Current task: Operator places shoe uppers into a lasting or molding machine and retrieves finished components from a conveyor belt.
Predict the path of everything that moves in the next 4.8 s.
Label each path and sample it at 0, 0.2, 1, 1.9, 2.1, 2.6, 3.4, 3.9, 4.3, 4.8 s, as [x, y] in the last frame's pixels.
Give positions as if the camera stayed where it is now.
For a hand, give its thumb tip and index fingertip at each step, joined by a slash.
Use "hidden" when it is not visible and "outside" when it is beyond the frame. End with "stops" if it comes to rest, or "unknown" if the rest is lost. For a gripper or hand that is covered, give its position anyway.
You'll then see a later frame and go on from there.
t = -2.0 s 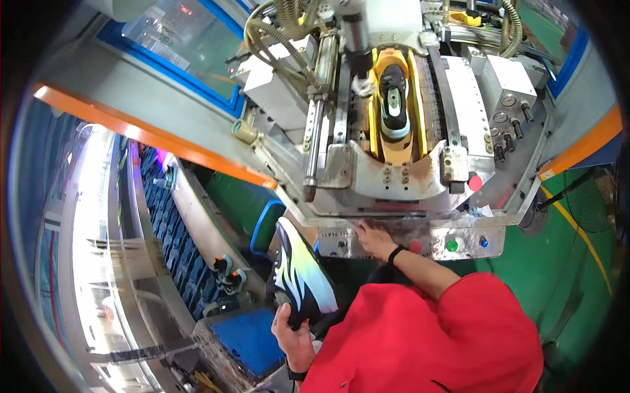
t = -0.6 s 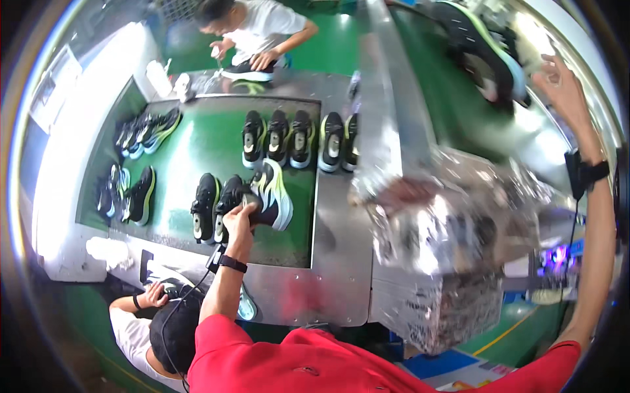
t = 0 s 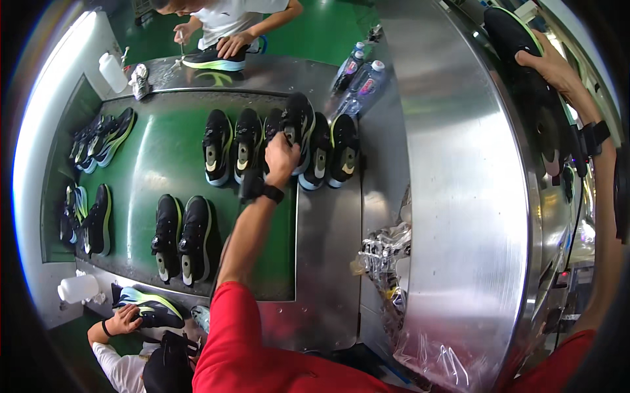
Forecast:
black sneaker with green-blue sole: [527, 79] [536, 94] hidden outside outside outside outside outside hidden hidden
black sneaker with green-blue sole: hidden hidden hidden outside outside outside outside outside [337, 385] [216, 248]
left hand: [296, 144]/[286, 140] [287, 151]/[275, 152] outside/[474, 364] outside outside outside outside outside [318, 373]/[315, 367] [215, 259]/[206, 251]
right hand: [518, 57]/[526, 33] [548, 97]/[545, 44] unknown

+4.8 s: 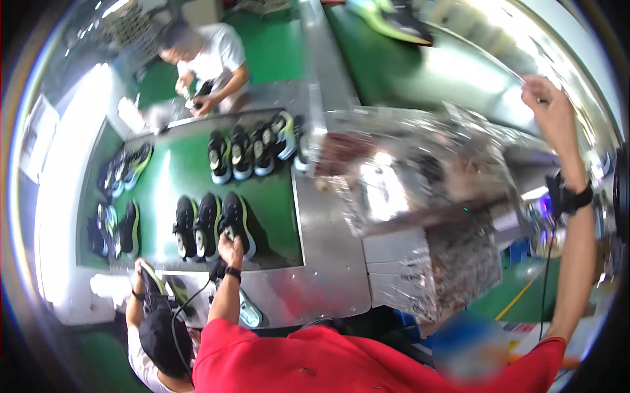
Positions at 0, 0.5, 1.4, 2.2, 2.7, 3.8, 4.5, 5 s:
black sneaker with green-blue sole: [392, 20] [398, 13] [497, 363] outside outside outside hidden hidden
black sneaker with green-blue sole: hidden hidden hidden outside outside [449, 377] [292, 272] [251, 216]
left hand: [236, 237]/[228, 233] [239, 243]/[226, 236] [482, 307]/[473, 350] outside outside [431, 374]/[429, 369] [280, 276]/[278, 274] [261, 231]/[236, 223]
right hand: [525, 93]/[525, 82] outside/[421, 3] [504, 387]/[518, 371] outside unknown

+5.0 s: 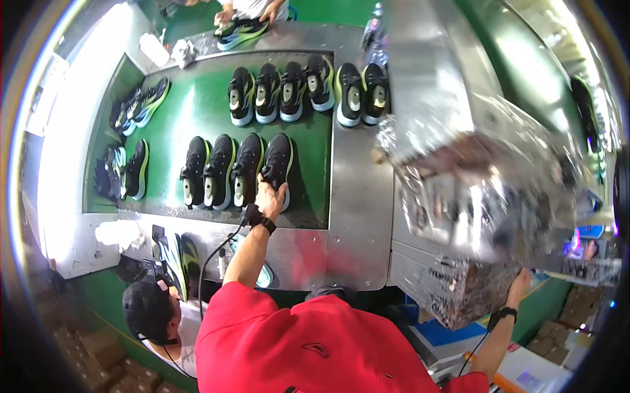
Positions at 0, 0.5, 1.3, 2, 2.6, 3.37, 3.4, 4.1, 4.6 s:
black sneaker with green-blue sole: [277, 167] [274, 167] [289, 181] [306, 197] [306, 197] [306, 197] [306, 197] [306, 197] hidden
black sneaker with green-blue sole: [585, 110] [585, 110] [585, 110] [585, 110] [505, 5] [537, 53] [541, 53] [569, 112] [446, 223]
left hand: [286, 185]/[258, 173] [277, 180]/[259, 174] [513, 300]/[527, 286] [589, 73]/[580, 49] [540, 24]/[530, 9] [548, 52]/[533, 24] [544, 50]/[530, 19] unknown
right hand: [522, 268]/[523, 267] [514, 268]/[509, 271] [509, 257]/[511, 259] [508, 270]/[514, 268] [506, 275]/[513, 271] [508, 269]/[512, 269] [508, 269]/[512, 269] [526, 282]/[546, 275] [492, 325]/[516, 308]

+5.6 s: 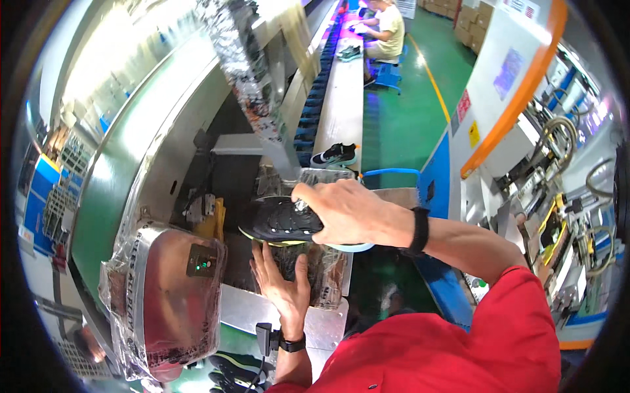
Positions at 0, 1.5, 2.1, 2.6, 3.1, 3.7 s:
black sneaker with green-blue sole: [300, 222] [554, 328] [543, 237] [549, 230] stops
black sneaker with green-blue sole: hidden [550, 228] [532, 234] [451, 227] [484, 255] [468, 285]
left hand: [302, 257]/[265, 243] [545, 237]/[542, 228] [522, 236]/[518, 231] [439, 268]/[435, 241] [477, 267]/[471, 269] [454, 305]/[454, 306]
right hand: [321, 227]/[310, 196] [563, 334]/[568, 336] [561, 225]/[565, 229] [552, 231]/[566, 226] [465, 271]/[467, 265] [468, 272]/[471, 264]

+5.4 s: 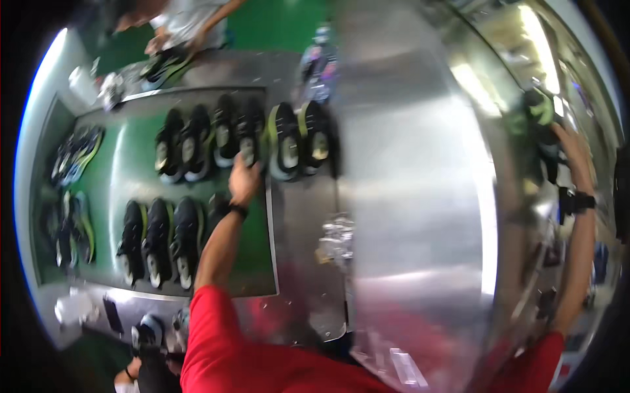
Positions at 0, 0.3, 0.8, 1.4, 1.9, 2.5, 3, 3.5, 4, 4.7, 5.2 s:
black sneaker with green-blue sole: [250, 133] hidden hidden hidden hidden hidden hidden hidden hidden hidden [238, 136]
black sneaker with green-blue sole: [543, 128] [538, 124] [561, 194] [485, 389] outside outside outside outside outside outside hidden
black sneaker with green-blue sole: hidden hidden hidden outside outside outside outside outside outside outside [338, 383]
left hand: [258, 164]/[243, 153] [287, 267]/[282, 267] [436, 382]/[456, 349] outside/[487, 388] outside outside outside outside outside outside [329, 388]/[326, 378]
right hand: [554, 124]/[553, 123] [558, 160]/[561, 143] [584, 251]/[585, 221] outside outside outside outside outside outside outside outside/[404, 391]

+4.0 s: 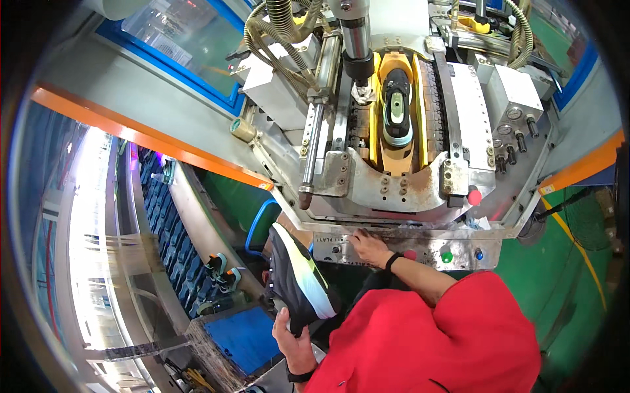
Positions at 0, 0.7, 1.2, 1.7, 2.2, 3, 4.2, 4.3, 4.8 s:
black sneaker with green-blue sole: [298, 280] [310, 309] [322, 366] outside outside outside hidden hidden hidden
black sneaker with green-blue sole: hidden hidden outside outside outside [154, 384] [197, 335] [235, 306] [496, 173]
left hand: [304, 327]/[283, 313] [307, 335]/[307, 327] [327, 374]/[326, 371] outside outside outside [210, 352]/[208, 331] [243, 337]/[240, 314] [387, 126]/[382, 129]
right hand: [355, 249]/[351, 240] [361, 240]/[355, 233] [329, 234]/[321, 228] [145, 381]/[141, 385] outside [148, 389]/[139, 375] [221, 358]/[197, 312] [271, 334]/[264, 289] [508, 217]/[526, 186]

